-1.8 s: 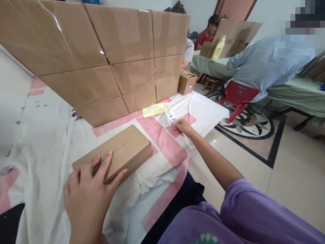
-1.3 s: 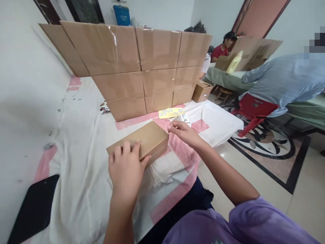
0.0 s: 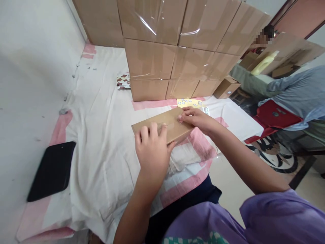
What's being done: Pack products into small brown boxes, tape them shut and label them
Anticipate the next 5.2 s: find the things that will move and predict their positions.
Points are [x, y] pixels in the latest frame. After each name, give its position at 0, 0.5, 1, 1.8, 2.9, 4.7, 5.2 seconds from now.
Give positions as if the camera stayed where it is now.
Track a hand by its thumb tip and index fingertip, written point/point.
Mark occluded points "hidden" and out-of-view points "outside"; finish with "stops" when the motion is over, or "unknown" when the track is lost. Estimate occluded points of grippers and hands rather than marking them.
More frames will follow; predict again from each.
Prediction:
left hand: [171, 141]/[164, 126] [171, 141]/[164, 126] [171, 140]/[164, 126] [172, 139]/[164, 127] [167, 138]/[164, 125] [164, 139]/[164, 119] [166, 137]/[163, 124]
right hand: [176, 117]/[181, 122] [177, 121]/[183, 121] [175, 121]/[182, 118] [180, 136]/[175, 120] [188, 125]/[181, 116] [194, 107]/[194, 106] [195, 107]/[192, 105]

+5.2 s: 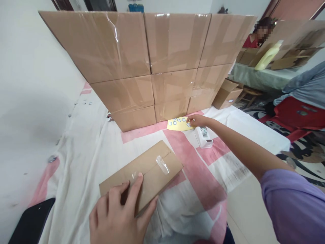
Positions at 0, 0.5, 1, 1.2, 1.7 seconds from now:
small brown cardboard box: [142, 178] [145, 175] [143, 171] stops
small blue-edged label sticker: hidden [192, 121] [176, 160] [174, 161] [171, 161]
left hand: [144, 193]/[138, 175] [144, 191]/[138, 175] [137, 191]/[130, 168] stops
right hand: [191, 126]/[188, 123] [191, 123]/[193, 121] [177, 163]/[176, 158] [175, 164]/[174, 159] [171, 165]/[170, 160]

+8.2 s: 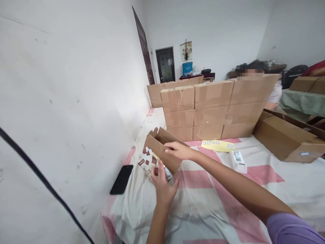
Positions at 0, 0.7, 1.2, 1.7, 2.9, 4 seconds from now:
small brown cardboard box: [165, 149] [181, 168] [186, 166] [185, 162] [187, 167] [184, 163]
white and brown patterned product packet: [151, 163] [162, 183] [184, 149] hidden [206, 173] hidden
left hand: [174, 175]/[160, 161] [171, 196]/[173, 198] [181, 123]/[178, 132] [206, 150]/[195, 155] [200, 182]/[193, 182] [166, 157]/[162, 145]
right hand: [164, 150]/[170, 153] [187, 166]/[185, 165] [193, 168]/[195, 165] [198, 173]/[206, 170] [214, 179]/[211, 161] [198, 155]/[199, 144]

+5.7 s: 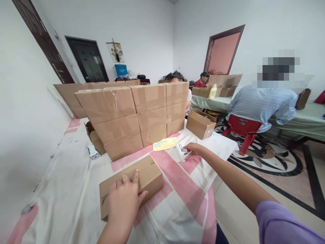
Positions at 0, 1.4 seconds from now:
right hand: [180, 148]/[184, 148] [189, 155]/[194, 160]

